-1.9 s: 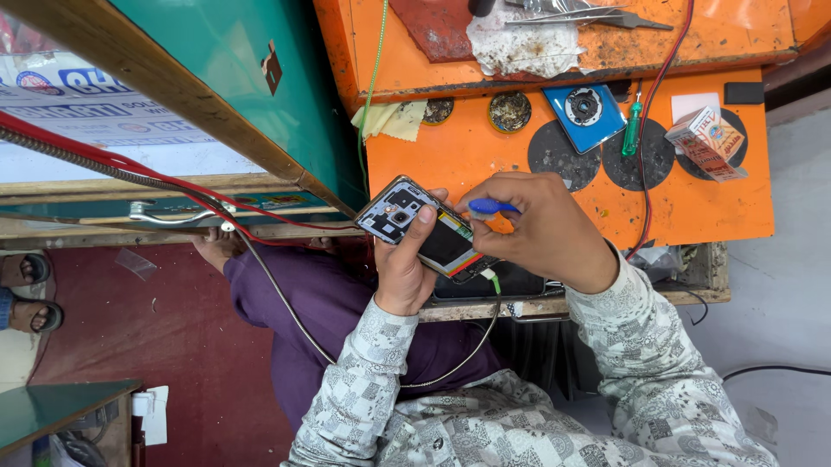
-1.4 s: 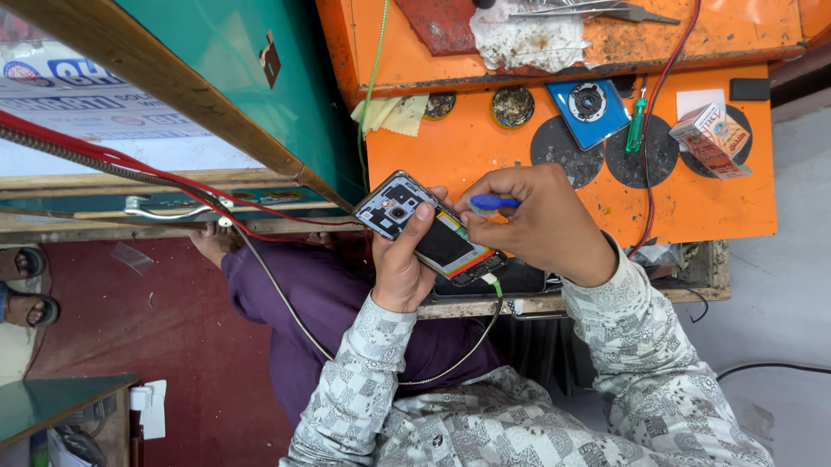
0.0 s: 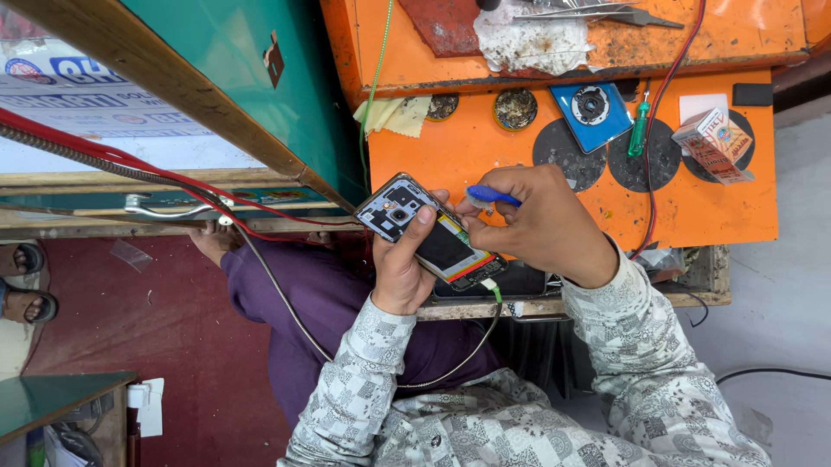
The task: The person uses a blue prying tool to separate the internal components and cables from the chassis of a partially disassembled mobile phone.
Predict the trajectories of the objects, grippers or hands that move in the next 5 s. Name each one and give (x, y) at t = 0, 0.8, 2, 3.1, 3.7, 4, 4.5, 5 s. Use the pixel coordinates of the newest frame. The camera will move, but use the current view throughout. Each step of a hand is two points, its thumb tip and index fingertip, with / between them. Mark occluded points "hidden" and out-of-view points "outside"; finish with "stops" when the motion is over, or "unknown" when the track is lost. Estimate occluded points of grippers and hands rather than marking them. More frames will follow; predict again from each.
blue toothbrush-like prying tool: (510, 200) (509, 203) (507, 221) (518, 237) (518, 235) (513, 233) (536, 253) (507, 255)
right hand: (469, 225)/(469, 211) (473, 230)/(480, 216) (458, 225)/(464, 186) (481, 246)/(499, 209) (468, 226)/(472, 178) (469, 221)/(474, 192) (490, 231)/(491, 208) (462, 228)/(462, 213)

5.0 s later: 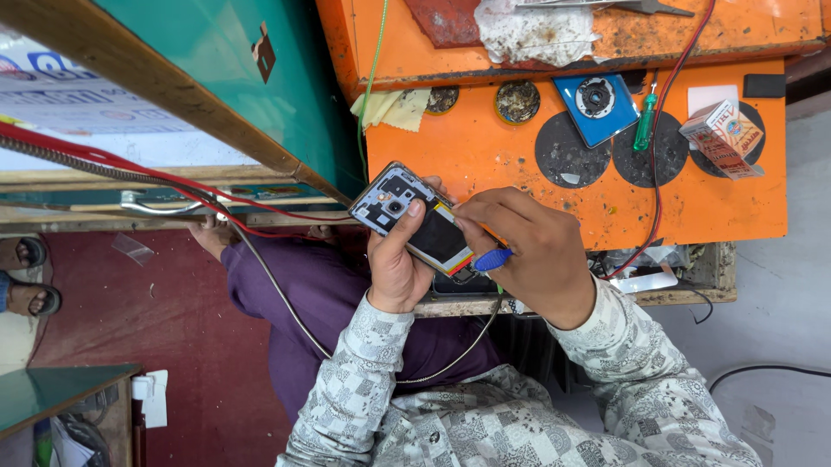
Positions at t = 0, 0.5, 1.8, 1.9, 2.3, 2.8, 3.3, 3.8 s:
blue toothbrush-like prying tool: (509, 253) (514, 260) (504, 246) (507, 243) (508, 240) (511, 252) (544, 285) (536, 254)
right hand: (464, 226)/(464, 211) (470, 232)/(470, 217) (471, 233)/(460, 195) (464, 227)/(457, 193) (468, 231)/(470, 197) (478, 238)/(491, 212) (516, 264)/(521, 243) (504, 224)/(498, 217)

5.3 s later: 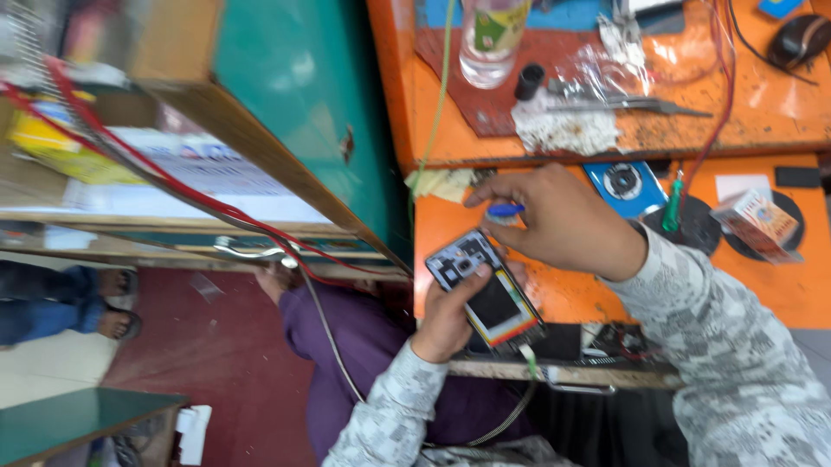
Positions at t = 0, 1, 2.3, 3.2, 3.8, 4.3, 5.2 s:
opened smartphone with exposed battery: (484, 291) (484, 292) (475, 286) (465, 288) (456, 291) (456, 292) (454, 285)
blue toothbrush-like prying tool: (517, 210) (532, 223) (540, 208) (532, 189) (515, 217) (523, 226) (549, 246)
left hand: (483, 267)/(499, 251) (486, 262)/(502, 253) (476, 261)/(495, 250) (462, 261)/(483, 250) (444, 260)/(470, 253) (439, 255)/(463, 252) (438, 252)/(465, 249)
right hand: (485, 226)/(475, 201) (485, 241)/(487, 205) (505, 230)/(501, 199) (490, 216)/(490, 207) (484, 235)/(485, 215) (489, 283)/(486, 272) (513, 335)/(506, 333)

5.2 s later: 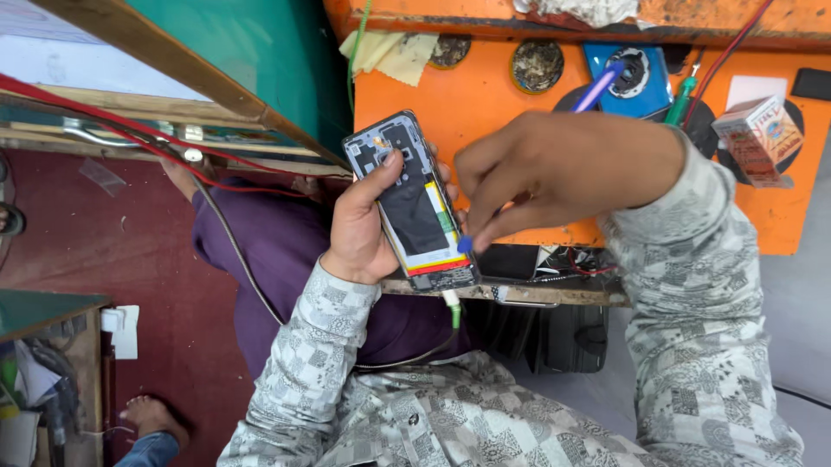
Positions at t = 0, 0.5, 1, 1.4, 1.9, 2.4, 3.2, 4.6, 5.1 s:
opened smartphone with exposed battery: (412, 202) (411, 194) (411, 200) (387, 206) (330, 247) (345, 209) (432, 201) (424, 191) (429, 233)
blue toothbrush-like prying tool: (543, 156) (555, 112) (493, 90) (503, 93) (506, 99) (469, 138) outside hidden (513, 78)
left hand: (392, 159)/(427, 155) (389, 156)/(426, 147) (386, 157)/(427, 146) (342, 183)/(376, 138) (253, 244)/(267, 181) (270, 253)/(270, 157) (403, 149)/(497, 160) (393, 140)/(482, 132) (422, 155)/(502, 153)
right hand: (483, 272)/(474, 267) (497, 199)/(481, 191) (470, 129)/(476, 120) (487, 119)/(481, 130) (537, 168)/(500, 150) (463, 207)/(448, 179) outside outside (469, 164)/(467, 148)

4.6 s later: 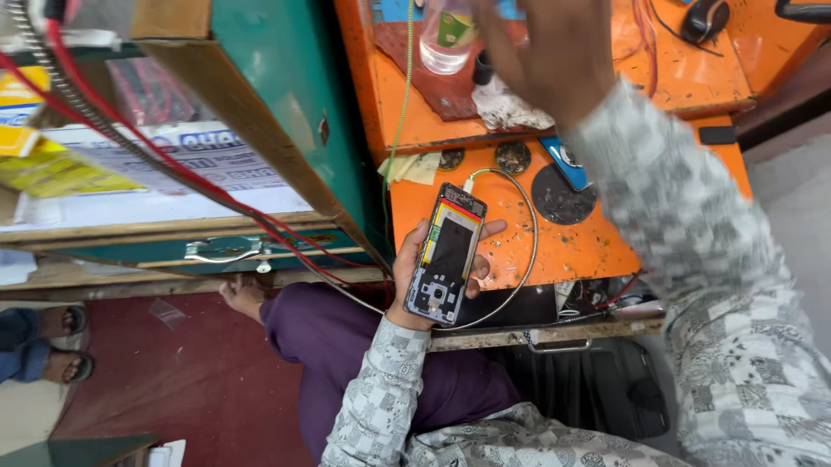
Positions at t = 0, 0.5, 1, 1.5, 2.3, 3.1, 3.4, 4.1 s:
opened smartphone with exposed battery: (445, 254) (454, 280) (458, 288) (459, 284) (461, 276) (455, 285) stops
blue toothbrush-like prying tool: hidden (493, 171) (508, 178) (520, 167) (543, 156) (512, 183) (512, 184) (520, 178)
left hand: (420, 221)/(481, 210) (442, 225)/(497, 219) (453, 238)/(504, 244) (443, 235)/(498, 245) (440, 236)/(497, 241) (429, 224)/(495, 239) (432, 229)/(500, 246) (426, 231)/(495, 240)
right hand: (505, 21)/(507, 19) (475, 225)/(472, 215) (483, 231)/(488, 220) (491, 221)/(490, 213) (484, 217)/(483, 206) (473, 242)/(475, 227) (474, 251)/(473, 239) (478, 244)/(477, 236)

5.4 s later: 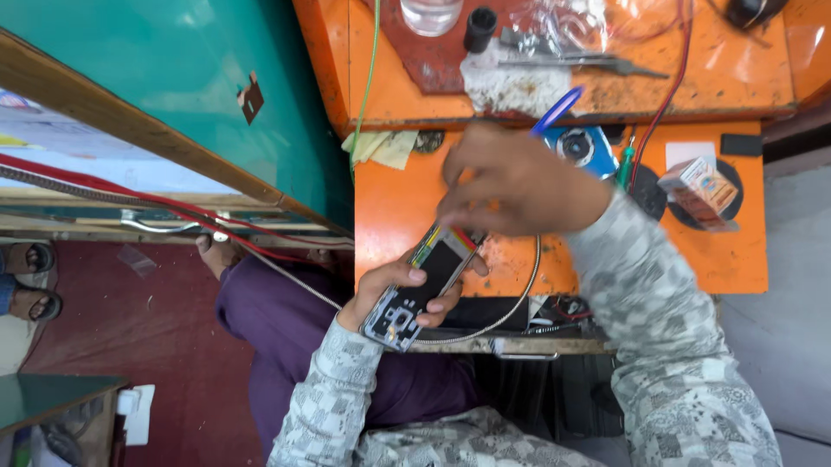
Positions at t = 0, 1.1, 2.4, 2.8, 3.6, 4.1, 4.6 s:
blue toothbrush-like prying tool: (509, 156) (510, 155) (529, 142) (529, 181) (504, 211) (491, 218) (489, 218)
left hand: (417, 277)/(465, 244) (416, 281)/(465, 228) (422, 288)/(489, 274) (416, 281)/(478, 254) (425, 288)/(475, 254) (430, 293)/(478, 247) (431, 295)/(478, 251)
right hand: (451, 233)/(443, 225) (449, 234)/(453, 221) (478, 222)/(466, 177) (475, 234)/(451, 200) (458, 250)/(422, 209) (460, 265)/(431, 218) (461, 272)/(434, 222)

